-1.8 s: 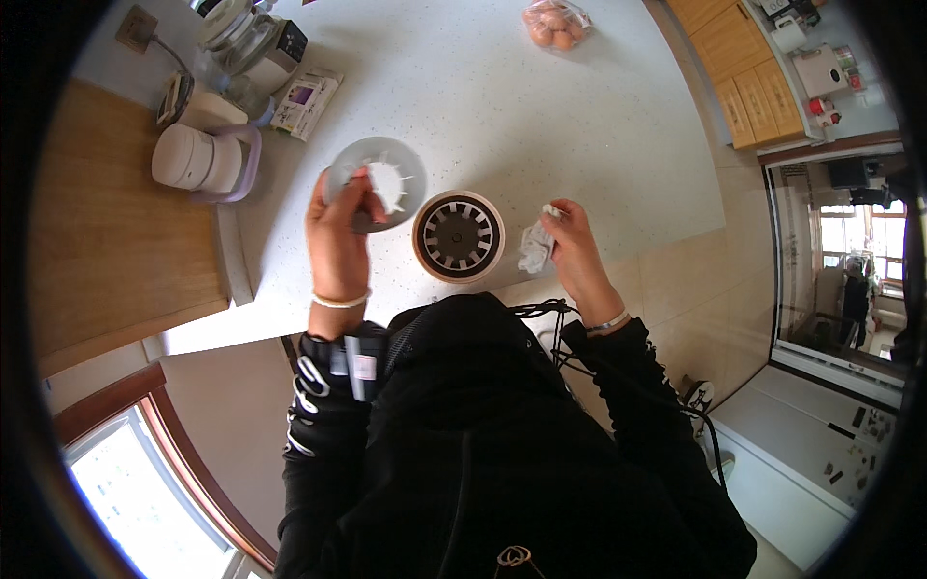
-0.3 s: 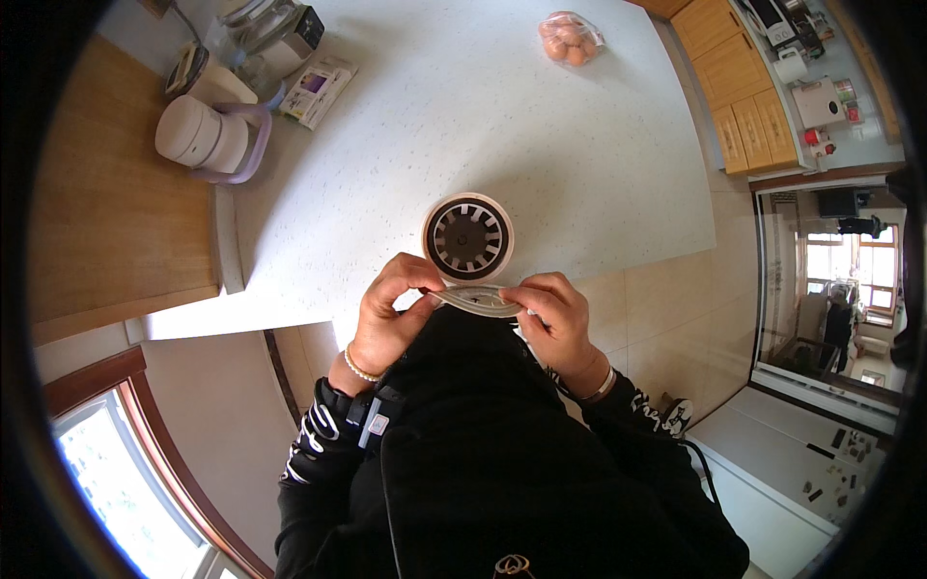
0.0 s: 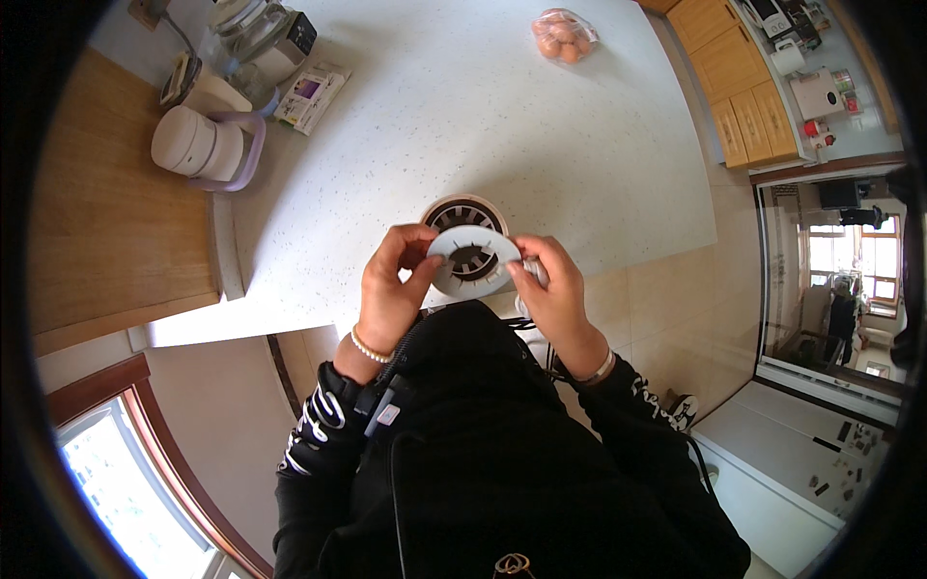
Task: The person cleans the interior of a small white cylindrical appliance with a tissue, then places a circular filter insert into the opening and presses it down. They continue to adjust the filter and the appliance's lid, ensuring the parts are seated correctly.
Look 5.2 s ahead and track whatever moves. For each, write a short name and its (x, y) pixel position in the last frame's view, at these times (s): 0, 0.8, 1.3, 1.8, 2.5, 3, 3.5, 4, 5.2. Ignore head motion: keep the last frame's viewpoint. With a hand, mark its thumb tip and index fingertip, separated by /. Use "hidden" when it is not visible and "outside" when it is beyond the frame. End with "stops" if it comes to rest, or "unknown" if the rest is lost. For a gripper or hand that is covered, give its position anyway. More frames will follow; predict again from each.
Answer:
gray slotted circular filter insert: (472, 262) (463, 240) stops
crumpled white tissue: (532, 278) (513, 249) (513, 255) (517, 252) (517, 242) (516, 244) (516, 234) (510, 219) (497, 217)
left hand: (436, 261)/(431, 241) (430, 240)/(428, 217) (438, 257)/(426, 211) (440, 254)/(422, 217) (443, 243)/(418, 217) (434, 240)/(422, 213) (434, 235)/(424, 215) (429, 229)/(424, 215) (431, 231)/(433, 211)
right hand: (508, 266)/(512, 245) (486, 246)/(505, 214) (487, 248)/(503, 205) (489, 234)/(500, 209) (490, 233)/(501, 207) (488, 233)/(502, 211) (487, 216)/(498, 209) (484, 212)/(491, 204) (480, 207)/(485, 200)

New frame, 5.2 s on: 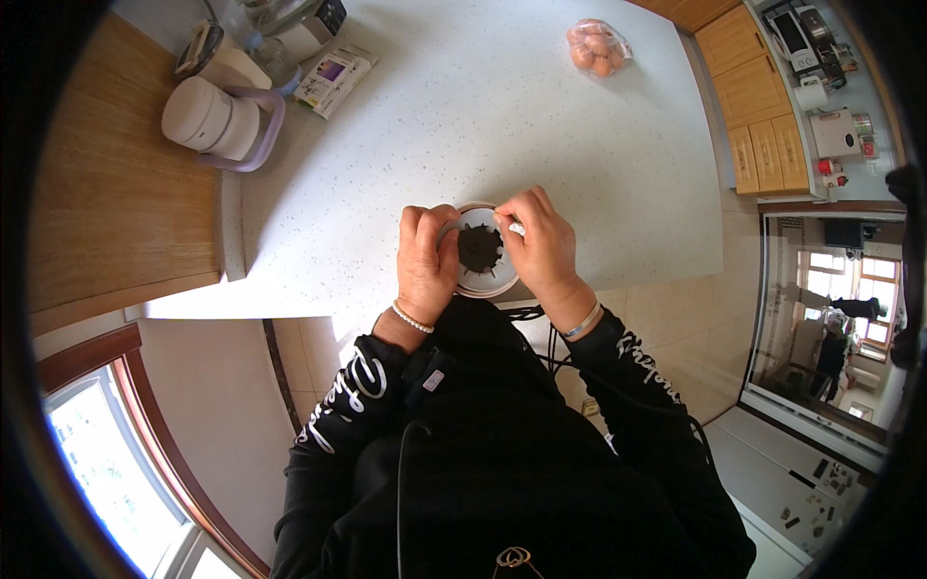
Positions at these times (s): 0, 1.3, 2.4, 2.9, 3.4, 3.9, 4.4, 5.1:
crumpled white tissue: (516, 229) (517, 214) (518, 215) (549, 248) hidden hidden hidden hidden
left hand: (447, 235)/(452, 216) (451, 233)/(469, 212) (456, 217)/(472, 197) (463, 252)/(474, 224) (458, 290)/(475, 274) (462, 278)/(465, 278) (461, 274)/(468, 272) (461, 269)/(467, 268)
right hand: (500, 217)/(506, 211) (489, 210)/(491, 205) (486, 208)/(489, 200) (540, 233)/(547, 221) (492, 288)/(489, 262) (495, 279)/(497, 276) (500, 272)/(499, 272) (502, 268)/(501, 265)

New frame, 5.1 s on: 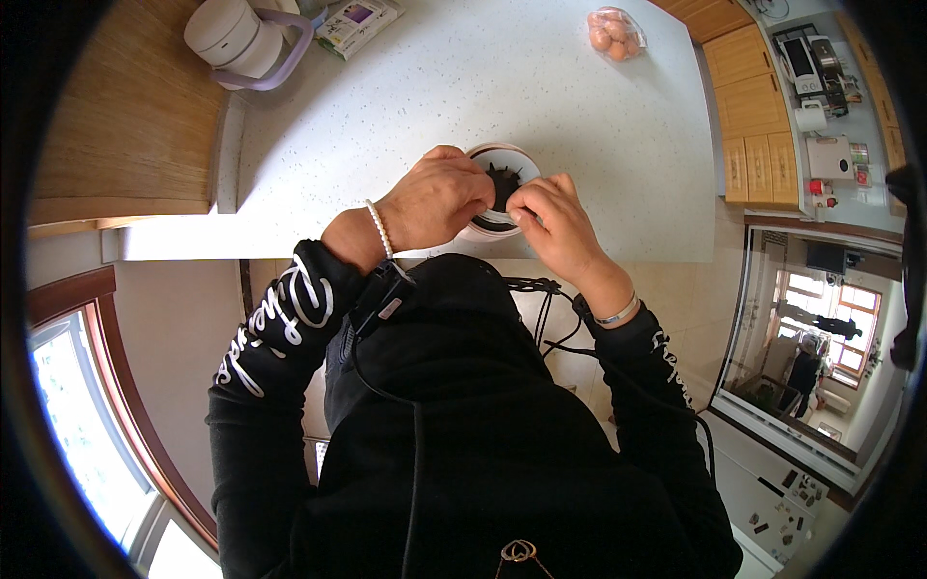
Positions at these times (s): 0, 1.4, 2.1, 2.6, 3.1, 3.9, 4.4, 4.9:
left hand: (474, 210)/(480, 209) (474, 232)/(480, 226) (462, 236)/(476, 227) (483, 244)/(520, 213) (490, 245)/(526, 202) (493, 246)/(527, 202) (497, 246)/(528, 202) (501, 245)/(526, 201)
right hand: (515, 213)/(515, 211) (502, 238)/(502, 218) (533, 222)/(541, 187) (527, 197)/(534, 155) (528, 184)/(526, 158) (511, 158)/(510, 152) (499, 155)/(509, 152) (490, 154)/(482, 150)

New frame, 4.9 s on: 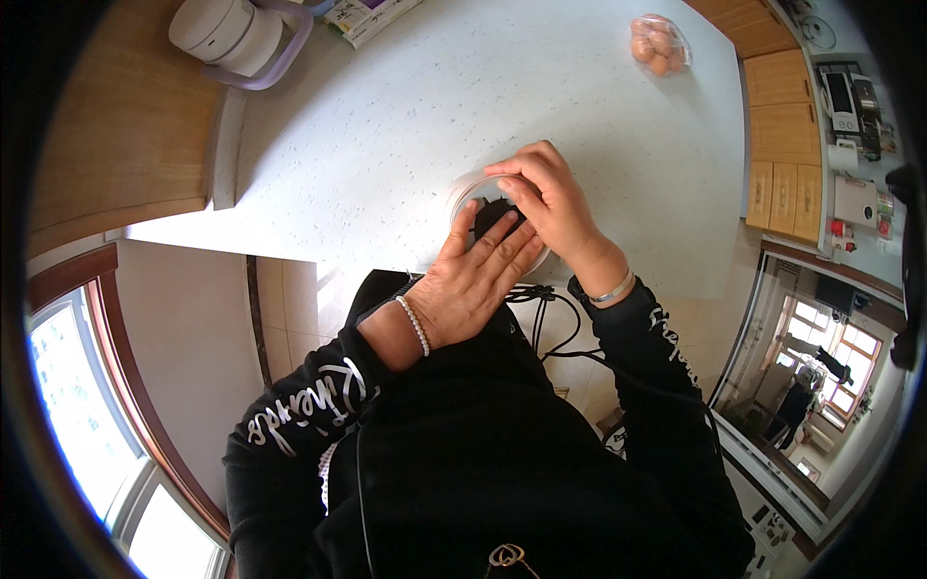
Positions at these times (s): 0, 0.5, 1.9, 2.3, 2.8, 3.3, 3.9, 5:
left hand: (502, 279)/(534, 237) (502, 280)/(536, 236) (496, 279)/(540, 237) (495, 278)/(539, 236) (495, 280)/(537, 237) (501, 279)/(536, 240) (477, 204)/(472, 167) (479, 204)/(478, 181)
right hand: (501, 180)/(493, 174) (488, 180)/(495, 175) (520, 178)/(484, 164) (498, 182)/(476, 173) (497, 183)/(475, 176) (508, 184)/(478, 174) (508, 183)/(481, 169) (506, 195)/(505, 178)

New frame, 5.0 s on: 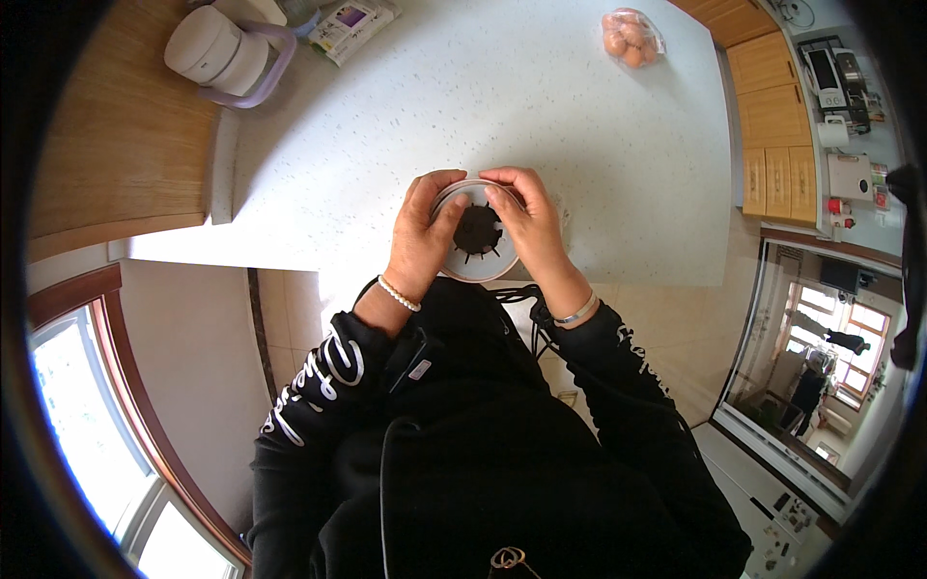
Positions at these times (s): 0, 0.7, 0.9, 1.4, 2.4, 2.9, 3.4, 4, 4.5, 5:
left hand: (461, 201)/(459, 180) (452, 194)/(467, 181) (453, 192)/(467, 180) (451, 188)/(467, 177) (495, 285)/(489, 252) (498, 284)/(490, 262) (504, 286)/(494, 267) (485, 279)/(493, 255) (476, 256)/(497, 232) (485, 201)/(493, 189)
right hand: (486, 190)/(484, 175) (485, 185)/(486, 186) (491, 183)/(485, 181) (499, 190)/(486, 179) (485, 195)/(477, 175) (452, 205)/(457, 191) (448, 201)/(444, 193) (576, 206)/(580, 190) (527, 226)/(525, 200) (496, 221)/(505, 205)

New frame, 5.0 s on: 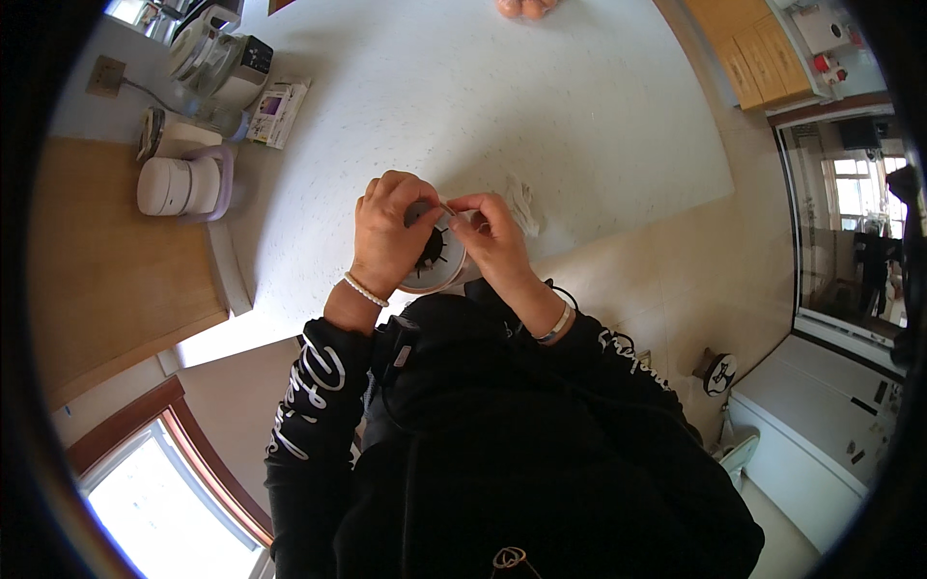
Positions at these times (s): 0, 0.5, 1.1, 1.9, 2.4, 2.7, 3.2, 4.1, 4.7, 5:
left hand: (429, 212)/(427, 199) (434, 216)/(431, 199) (431, 210)/(433, 199) (427, 207)/(431, 195) (413, 212)/(414, 202) (413, 206)/(414, 192) (413, 219)/(418, 205) (420, 217)/(426, 205) (421, 261)/(391, 227) (416, 197)/(419, 181)
right hand: (449, 224)/(451, 207) (450, 226)/(452, 213) (442, 217)/(444, 203) (433, 211)/(443, 201) (437, 209)/(444, 199) (425, 201)/(423, 192) (447, 214)/(446, 202) (460, 224)/(451, 207) (447, 213)/(436, 198) (465, 228)/(475, 204)

